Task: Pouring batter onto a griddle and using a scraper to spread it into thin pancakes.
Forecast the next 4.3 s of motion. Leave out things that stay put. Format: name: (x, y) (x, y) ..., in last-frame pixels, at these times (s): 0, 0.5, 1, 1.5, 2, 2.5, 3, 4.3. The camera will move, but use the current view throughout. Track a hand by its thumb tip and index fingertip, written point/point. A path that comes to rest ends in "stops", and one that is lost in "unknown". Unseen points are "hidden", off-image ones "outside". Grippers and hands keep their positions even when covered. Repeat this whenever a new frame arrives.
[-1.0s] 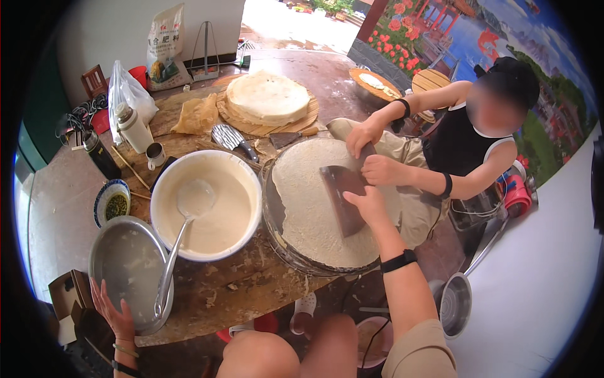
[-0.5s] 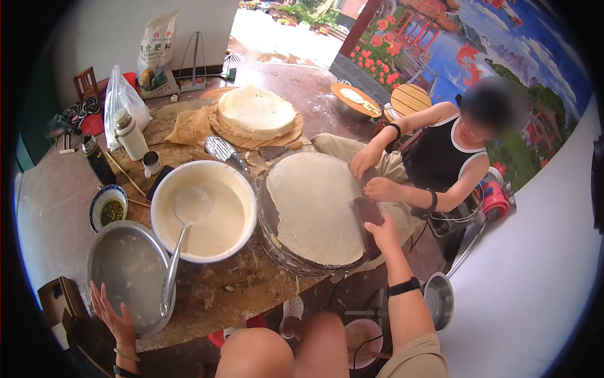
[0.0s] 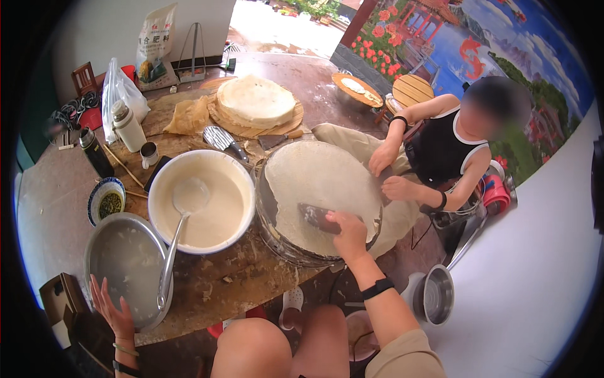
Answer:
dark half-round scraper: (323, 219) (332, 215) (349, 213) (327, 225) (299, 173) (352, 224) (338, 316) (328, 319)
left hand: (117, 298)/(101, 278) (115, 304)/(100, 283) (115, 297)/(100, 278) (119, 300)/(104, 280) (119, 302)/(104, 282) (121, 296)/(110, 280) (110, 284)/(102, 273) (108, 280)/(107, 279)
right hand: (339, 226)/(330, 217) (333, 216)/(344, 200) (349, 207)/(358, 205) (328, 221)/(340, 217) (301, 167)/(316, 168) (355, 219)/(366, 217) (345, 308)/(333, 318) (334, 308)/(322, 317)

